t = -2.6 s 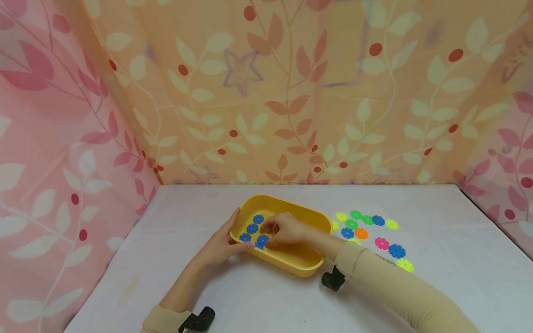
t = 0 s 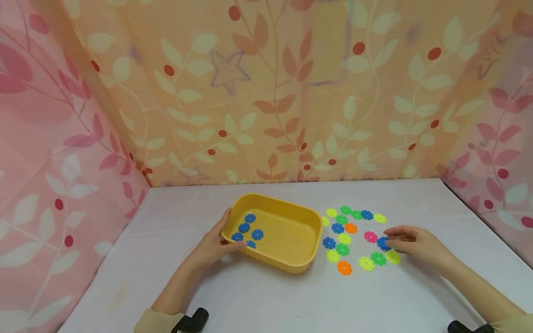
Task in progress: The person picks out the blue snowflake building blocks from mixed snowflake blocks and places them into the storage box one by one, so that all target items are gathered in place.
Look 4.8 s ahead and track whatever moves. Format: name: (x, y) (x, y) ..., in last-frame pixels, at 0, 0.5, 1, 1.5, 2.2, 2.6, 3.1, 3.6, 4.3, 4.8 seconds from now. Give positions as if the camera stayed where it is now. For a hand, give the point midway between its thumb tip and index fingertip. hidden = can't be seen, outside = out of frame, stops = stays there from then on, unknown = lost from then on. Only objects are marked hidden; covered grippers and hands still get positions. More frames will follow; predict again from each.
blue snowflake block: (385, 244) (386, 242) (385, 241) (368, 230) (310, 214) (287, 216) (268, 223) stops
right hand: (386, 239) (382, 245) (382, 244) (366, 232) (310, 216) (285, 219) (266, 225) stops

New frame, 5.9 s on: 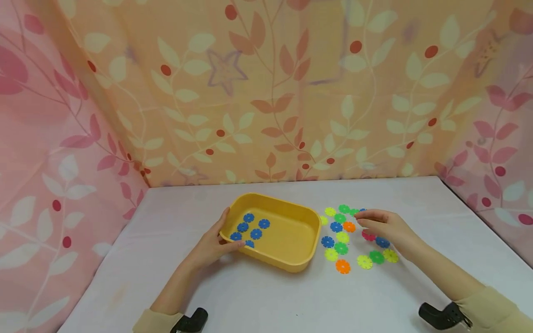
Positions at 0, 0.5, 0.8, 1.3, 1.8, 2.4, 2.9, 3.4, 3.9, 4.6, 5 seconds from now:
blue snowflake block: (382, 241) (382, 241) (382, 241) (383, 242) (382, 241) (380, 241) (367, 231) (324, 219) (275, 233) (267, 248) (266, 249)
right hand: (357, 219) (388, 239) (387, 242) (383, 245) (380, 245) (378, 244) (367, 233) (324, 222) (274, 235) (263, 252) (265, 252)

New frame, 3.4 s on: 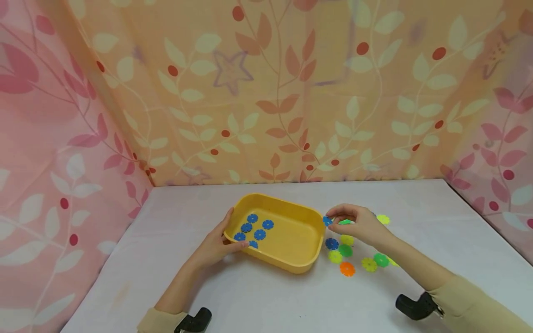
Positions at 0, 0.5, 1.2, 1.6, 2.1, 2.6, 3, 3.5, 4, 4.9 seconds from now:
blue snowflake block: (328, 220) (280, 234) (271, 249) stops
right hand: (328, 223) (278, 235) (267, 253) (269, 253) (267, 253) (270, 223) (322, 199) (370, 204) (371, 214) (369, 218)

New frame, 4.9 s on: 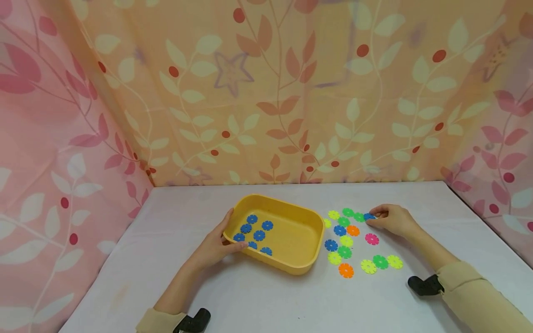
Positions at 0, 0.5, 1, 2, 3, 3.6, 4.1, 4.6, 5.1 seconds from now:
blue snowflake block: (370, 217) (366, 214) (344, 210) (274, 235) (275, 242) stops
right hand: (368, 219) (366, 217) (342, 211) (272, 238) (271, 245) (271, 244) (288, 222) (333, 219) (342, 229)

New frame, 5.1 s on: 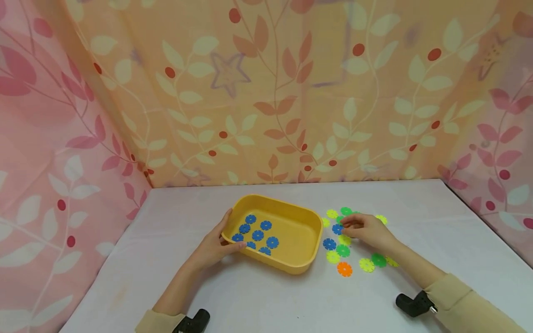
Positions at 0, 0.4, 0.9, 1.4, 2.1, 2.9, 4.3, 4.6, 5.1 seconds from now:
blue snowflake block: (338, 229) (338, 229) (335, 229) (335, 228) (336, 230) (333, 228) (333, 228) (330, 218) (293, 213)
right hand: (340, 228) (337, 230) (335, 230) (334, 230) (335, 231) (332, 231) (333, 230) (331, 218) (294, 214)

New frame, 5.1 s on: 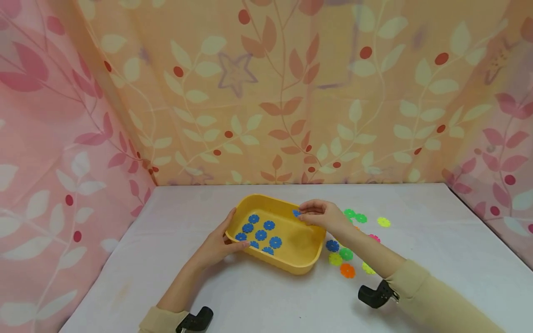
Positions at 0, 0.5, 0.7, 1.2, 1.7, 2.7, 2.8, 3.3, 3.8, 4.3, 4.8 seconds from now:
blue snowflake block: (297, 214) (273, 225) (276, 227) (283, 233) stops
blue snowflake block: (332, 246) (332, 246) (332, 246) (332, 246) (332, 246) (332, 246) (332, 246) (333, 246) (331, 247) (332, 246) (334, 232)
right hand: (298, 214) (277, 224) (278, 228) (281, 234) (282, 232) (334, 234) (335, 238) (334, 246) (334, 248) (335, 248) (339, 235)

